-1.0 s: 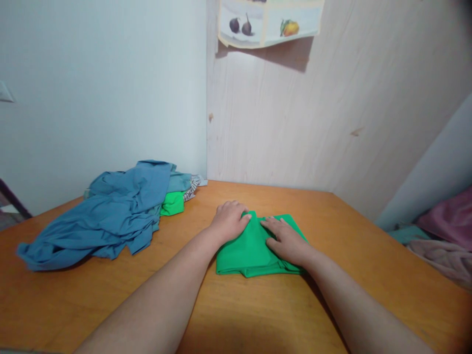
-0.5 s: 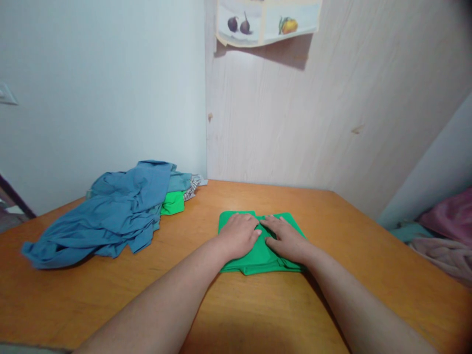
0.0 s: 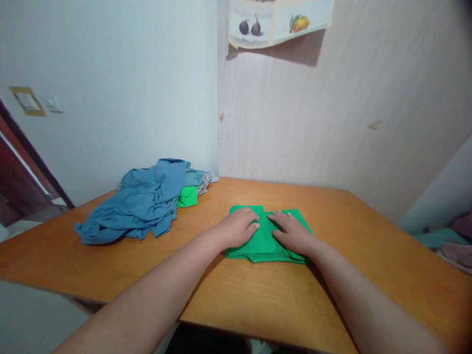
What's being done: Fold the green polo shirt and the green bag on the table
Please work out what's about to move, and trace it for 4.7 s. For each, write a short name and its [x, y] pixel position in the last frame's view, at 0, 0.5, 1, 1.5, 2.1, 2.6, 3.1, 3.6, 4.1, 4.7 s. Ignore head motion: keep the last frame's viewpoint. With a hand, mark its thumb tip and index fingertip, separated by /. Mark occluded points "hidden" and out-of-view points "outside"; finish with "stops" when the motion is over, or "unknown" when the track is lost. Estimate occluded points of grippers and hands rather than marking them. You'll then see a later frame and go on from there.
left hand: [260, 226]/[261, 224] [240, 259]/[244, 245] [235, 253]/[243, 249] [235, 256]/[236, 255] [272, 230]/[269, 221] [279, 240]/[271, 220] [283, 243]/[272, 221] [282, 241]/[272, 221] [282, 243]/[273, 223] [277, 238]/[273, 222]

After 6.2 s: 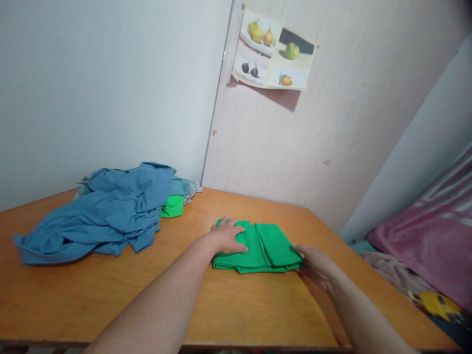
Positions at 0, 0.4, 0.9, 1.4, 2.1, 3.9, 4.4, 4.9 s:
green polo shirt: [256, 248] [256, 248] [250, 243] [238, 238] [234, 236] [241, 250] [251, 243] [239, 248]

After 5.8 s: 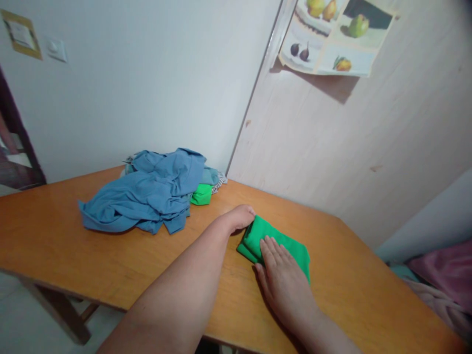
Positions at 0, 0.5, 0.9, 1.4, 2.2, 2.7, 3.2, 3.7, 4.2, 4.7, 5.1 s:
green polo shirt: [273, 248] [277, 249] [271, 251] [267, 251] [276, 247] [277, 247] [275, 249] [279, 250] [283, 249] stops
left hand: [254, 220]/[256, 225] [276, 226]/[269, 220] [273, 231]/[262, 217] [269, 231]/[257, 216] [261, 205]/[255, 213] unknown
right hand: [260, 267]/[259, 244] [276, 260]/[268, 243] [322, 238]/[314, 242] [305, 233]/[302, 234] [300, 237]/[292, 235] [309, 222]/[307, 226] [288, 238]/[284, 227] [294, 233]/[295, 240] [287, 242]/[295, 247] [289, 241]/[297, 247] [287, 248]/[297, 251]

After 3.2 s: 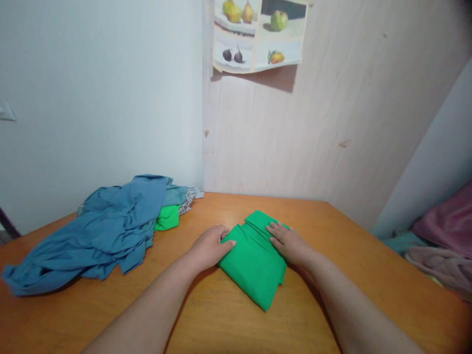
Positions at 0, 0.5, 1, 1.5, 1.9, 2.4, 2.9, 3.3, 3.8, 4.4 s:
green polo shirt: [255, 258] [256, 258] [258, 258] [257, 260] [257, 262] [257, 262] [258, 263] [258, 262] [263, 263] [264, 264]
left hand: [235, 244]/[234, 244] [236, 243]/[227, 247] [237, 241]/[226, 246] [237, 237]/[231, 246] [234, 249]/[224, 253] [236, 246]/[226, 259] [235, 242]/[226, 248] [232, 249]/[227, 245] [252, 258]/[252, 246] [254, 265]/[253, 244]
right hand: [269, 241]/[265, 230] [270, 236]/[274, 242] [265, 248]/[274, 251] [263, 246]/[274, 251] [263, 255]/[274, 255] [267, 254]/[276, 255] [269, 256]/[271, 254] [270, 257]/[273, 257] [271, 257]/[275, 258] [264, 253]/[268, 257]

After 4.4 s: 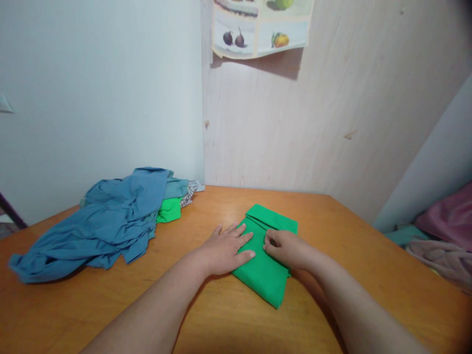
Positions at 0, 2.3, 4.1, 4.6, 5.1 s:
green polo shirt: [265, 255] [266, 249] [245, 260] [247, 262] [250, 260]
left hand: [255, 255]/[254, 236] [255, 254]/[249, 236] [228, 238]/[229, 235] [229, 236]/[234, 229] [224, 237]/[236, 227]
right hand: [265, 243]/[269, 248] [282, 226]/[282, 222] [273, 277]/[267, 280] [276, 282]/[262, 271] [288, 254]/[287, 250]

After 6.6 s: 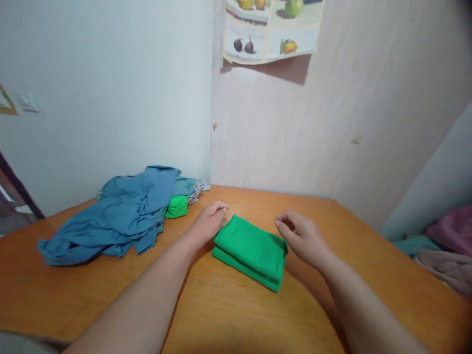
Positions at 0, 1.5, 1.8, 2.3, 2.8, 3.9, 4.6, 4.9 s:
green polo shirt: [251, 252] [252, 258] [254, 257] [256, 254] [254, 254] [260, 257] stops
left hand: [228, 211]/[230, 212] [233, 240]/[243, 232] [238, 239]/[243, 234] [238, 236]/[242, 233] [235, 242]/[241, 236] [236, 236]/[239, 234] [232, 233]/[239, 233] [230, 224]/[235, 224]
right hand: [278, 225]/[276, 228] [260, 262]/[257, 247] [261, 258]/[258, 244] [262, 273]/[248, 251] [261, 272]/[249, 247] [249, 275]/[231, 253] [247, 278]/[230, 253] [239, 282]/[230, 251]

